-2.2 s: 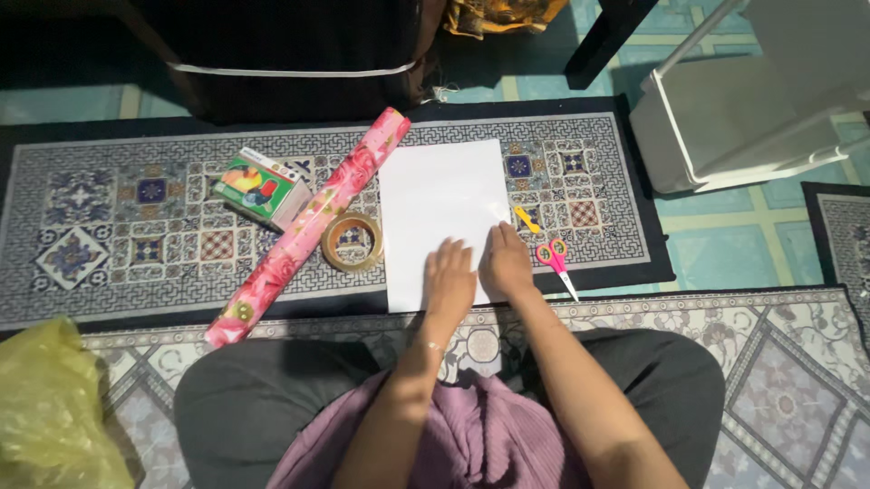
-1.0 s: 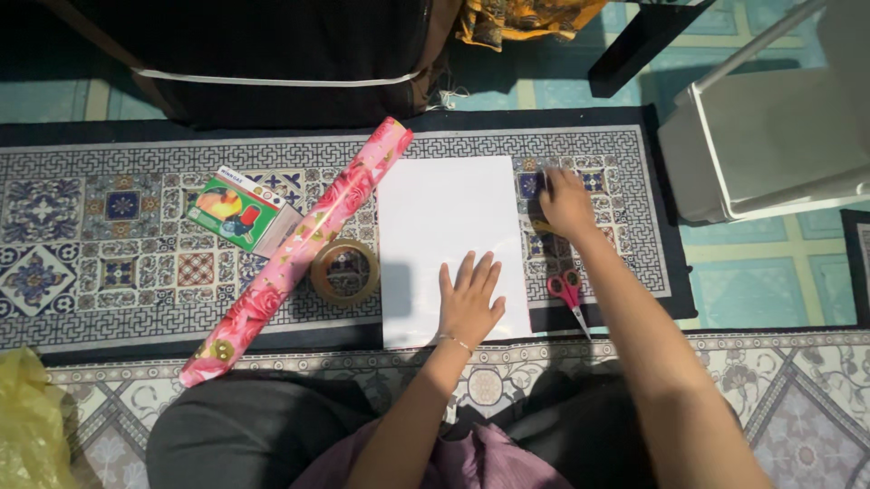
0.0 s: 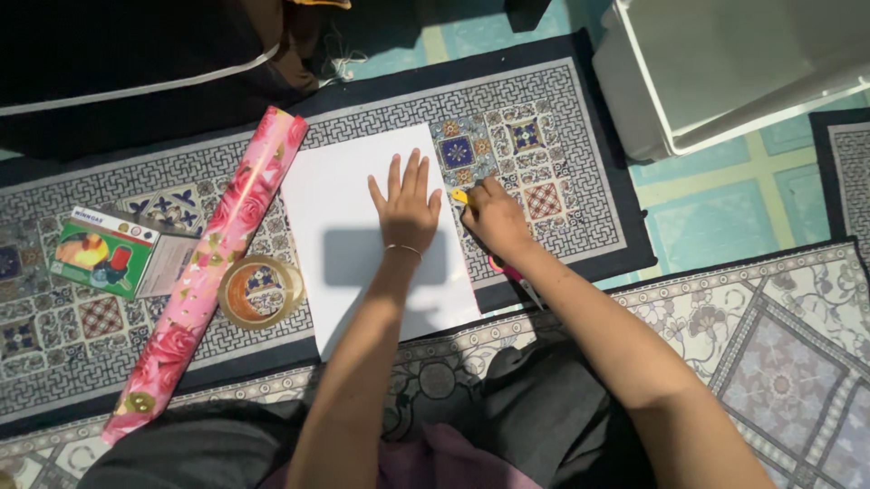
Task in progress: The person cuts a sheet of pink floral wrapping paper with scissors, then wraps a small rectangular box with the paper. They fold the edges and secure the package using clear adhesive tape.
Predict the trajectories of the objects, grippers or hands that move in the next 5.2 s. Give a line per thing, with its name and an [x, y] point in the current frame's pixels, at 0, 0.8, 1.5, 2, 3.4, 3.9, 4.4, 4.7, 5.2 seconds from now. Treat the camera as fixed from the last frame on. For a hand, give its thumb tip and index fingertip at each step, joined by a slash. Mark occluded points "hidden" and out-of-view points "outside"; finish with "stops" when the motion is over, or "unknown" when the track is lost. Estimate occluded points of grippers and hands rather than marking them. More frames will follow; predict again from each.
yellow thread snips: [461, 197] [474, 196] [486, 237] [491, 249] [477, 242] [461, 223] [462, 219] [460, 211] [462, 206]
left hand: [439, 192]/[424, 158] [461, 231]/[426, 184] [476, 287]/[444, 230] [476, 302]/[448, 266] [476, 262]/[445, 260] [435, 201]/[430, 169] stops
right hand: [468, 208]/[472, 200] [475, 208]/[481, 200] [488, 253]/[494, 249] [500, 261]/[499, 249] [483, 252]/[486, 245] [465, 232]/[471, 224] [466, 226]/[472, 222] [463, 219]/[470, 214] [463, 212]/[470, 207]

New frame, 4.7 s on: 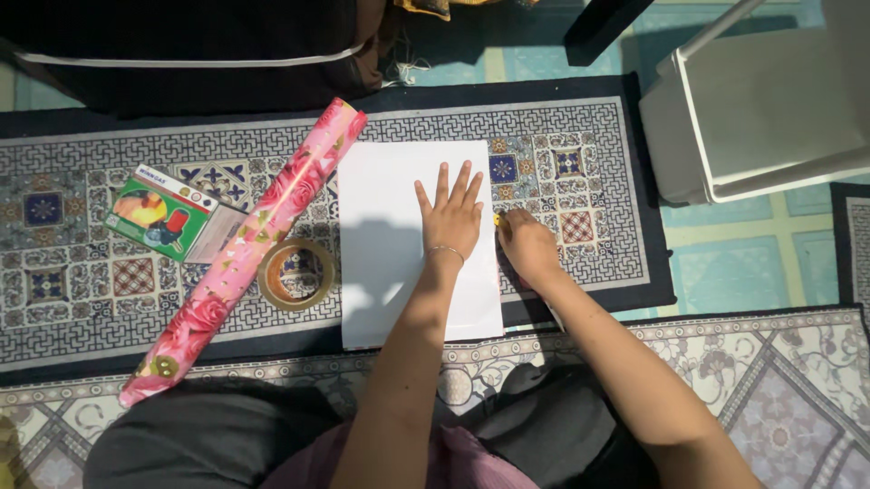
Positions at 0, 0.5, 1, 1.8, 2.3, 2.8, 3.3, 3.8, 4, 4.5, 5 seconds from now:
pink floral wrapping paper sheet: [417, 242] [417, 242] [417, 242] [417, 242] [417, 242] [417, 242] [430, 257] [427, 257] [458, 217] [431, 216] [441, 231]
pink floral wrapping paper sheet: hidden hidden hidden hidden hidden hidden [430, 164] [430, 164] [434, 218] stops
yellow thread snips: [498, 219] [500, 214] [500, 203] [496, 183] [497, 168] [516, 165] [539, 205] stops
left hand: [480, 205]/[480, 173] [481, 206]/[481, 173] [483, 206]/[481, 173] [484, 207]/[482, 173] [483, 208]/[480, 172] [486, 208]/[482, 171] [452, 354]/[465, 328] [444, 318]/[450, 313] [364, 260]/[358, 256] [406, 293]/[389, 271] [383, 288]/[353, 280]
right hand: [505, 226]/[512, 222] [506, 219]/[512, 215] [500, 210]/[508, 203] [502, 193]/[510, 188] [499, 178]/[507, 174] [520, 173]/[526, 172] [512, 268]/[514, 272] [515, 272]/[505, 278] [527, 256]/[517, 253] [497, 269]/[492, 266] [492, 283]/[492, 274]

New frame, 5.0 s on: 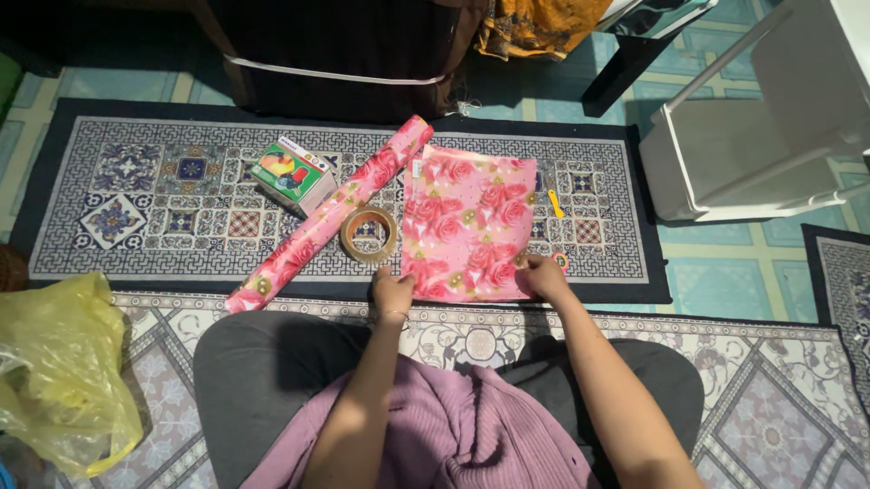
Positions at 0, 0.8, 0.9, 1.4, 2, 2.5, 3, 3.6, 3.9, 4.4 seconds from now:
pink floral wrapping paper sheet: [469, 225] [491, 207] [500, 200] [544, 184] [546, 147] [559, 170] [565, 200] [565, 200] [564, 198] [563, 193]
pink floral wrapping paper sheet: [465, 224] [488, 209] [497, 203] [538, 187] [540, 149] [549, 173] [551, 200] stops
yellow thread snips: [555, 202] hidden hidden hidden [546, 237] [529, 309] [520, 309] [509, 309] stops
pink-handled scissors: [560, 265] [560, 265] [560, 265] [560, 265] [560, 265] [539, 286] [518, 286] [508, 291] stops
small green printed box: [294, 175] [294, 175] [294, 175] [294, 175] [294, 175] [294, 175] [294, 175] [351, 163] [446, 224] [450, 229]
left hand: [415, 269]/[389, 261] [388, 263]/[373, 240] [384, 260]/[372, 242] [522, 239]/[528, 212] [535, 194]/[535, 194] [543, 229]/[545, 226] [377, 177]/[356, 152] [377, 204]/[337, 158] [474, 241]/[446, 192] [450, 239]/[422, 206]
right hand: [510, 269]/[511, 263] [552, 239]/[551, 237] [561, 234]/[556, 229] [611, 194]/[599, 199] [547, 251]/[555, 243] [529, 306]/[545, 296] [519, 308]/[522, 278] [528, 282]/[536, 253] [529, 269]/[535, 255] [542, 246]/[547, 247]

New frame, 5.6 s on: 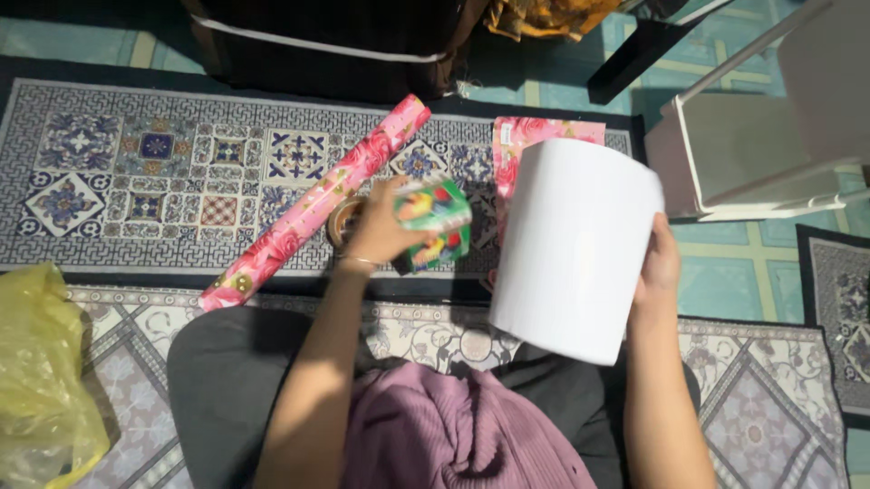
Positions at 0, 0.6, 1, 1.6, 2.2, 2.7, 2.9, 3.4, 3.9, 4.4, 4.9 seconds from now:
pink floral wrapping paper sheet: [574, 249] [474, 251] [483, 275] [477, 274] [478, 266] [460, 266] [441, 274] [439, 271] [439, 277] stops
small green printed box: [432, 221] [390, 198] [460, 229] [473, 264] [473, 264] [459, 258] [443, 264] [439, 266] stops
left hand: [433, 237]/[405, 177] [346, 200]/[350, 188] [433, 235]/[423, 236] [427, 253]/[394, 229] [442, 229]/[433, 187] [425, 257]/[416, 250] [415, 272]/[406, 270] [410, 283]/[404, 280] [423, 293]/[416, 285] [404, 301]/[391, 259] [415, 304]/[396, 249]
right hand: [650, 216]/[628, 201] [542, 250]/[536, 249] [541, 315]/[538, 304] [536, 308]/[534, 303] [515, 287]/[508, 283] [488, 253]/[495, 247] [469, 253]/[483, 251] [474, 277]/[485, 251] [460, 281]/[465, 261] [485, 281]/[499, 238] [464, 287]/[473, 249]

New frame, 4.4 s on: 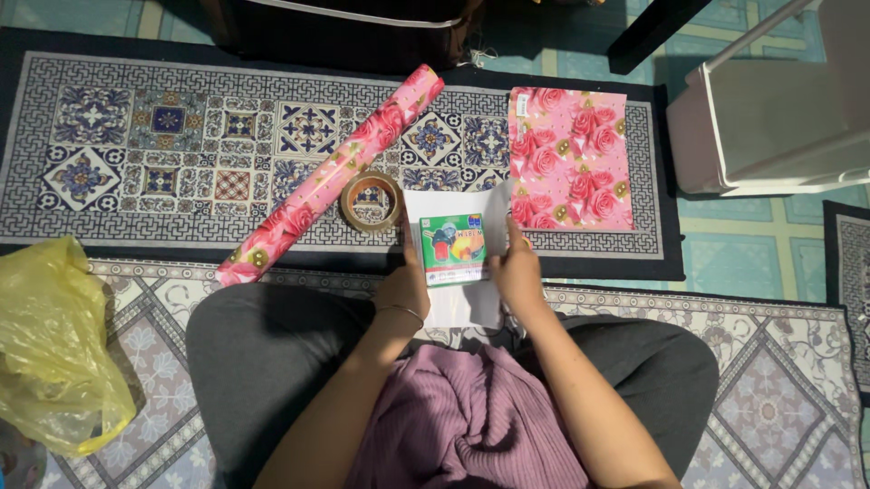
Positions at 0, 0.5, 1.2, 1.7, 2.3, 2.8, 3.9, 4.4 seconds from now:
pink floral wrapping paper sheet: [454, 255] [451, 258] [450, 257] [451, 256] [453, 260] [465, 259] [580, 156] [574, 156]
left hand: [417, 280]/[403, 238] [428, 283]/[408, 228] [439, 280]/[423, 229] [435, 281]/[427, 232] [425, 279]/[418, 229] [452, 280]/[456, 211] [444, 280]/[443, 214] [323, 213]/[304, 183]
right hand: [498, 261]/[513, 218] [476, 267]/[486, 228] [479, 293]/[487, 238] [478, 286]/[478, 232] [471, 282]/[470, 225] [515, 260]/[508, 236] [582, 234]/[549, 213] [570, 229]/[566, 213]

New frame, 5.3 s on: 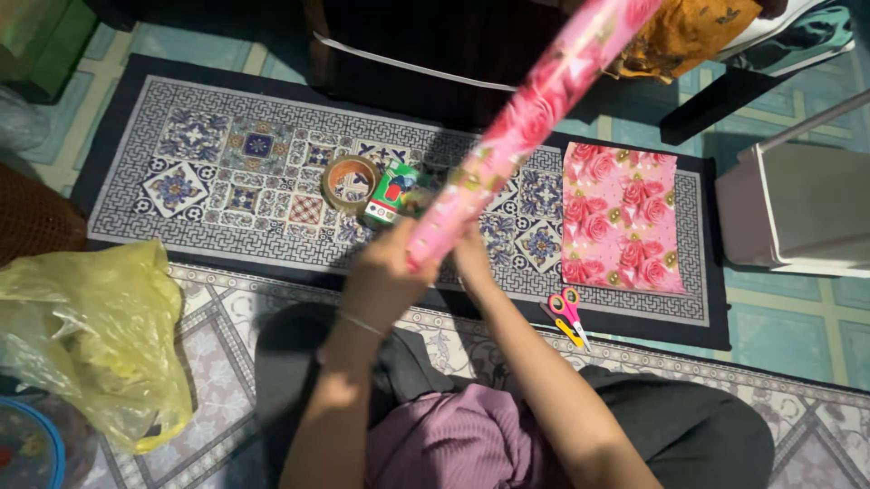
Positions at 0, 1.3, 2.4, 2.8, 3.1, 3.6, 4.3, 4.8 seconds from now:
small green printed box: [402, 197] [403, 196] [403, 196] [400, 199] [474, 227] [504, 254] [509, 252] [500, 250]
roll of pink floral wrapping paper: [523, 122] [514, 251] [489, 248] [484, 246] [485, 251] [492, 253] [500, 254] [483, 254]
left hand: [434, 258]/[417, 231] [455, 268]/[459, 251] [480, 297]/[473, 272] [505, 312]/[497, 276] [510, 316]/[519, 299] [423, 281]/[415, 248] [408, 278]/[407, 262] [389, 289]/[380, 245]
right hand: [446, 223]/[453, 195] [572, 265]/[562, 266] [426, 247]/[441, 189] [402, 231]/[410, 161] [486, 260]/[494, 193] [515, 294]/[509, 228] [571, 289]/[586, 248] [537, 290]/[534, 256]

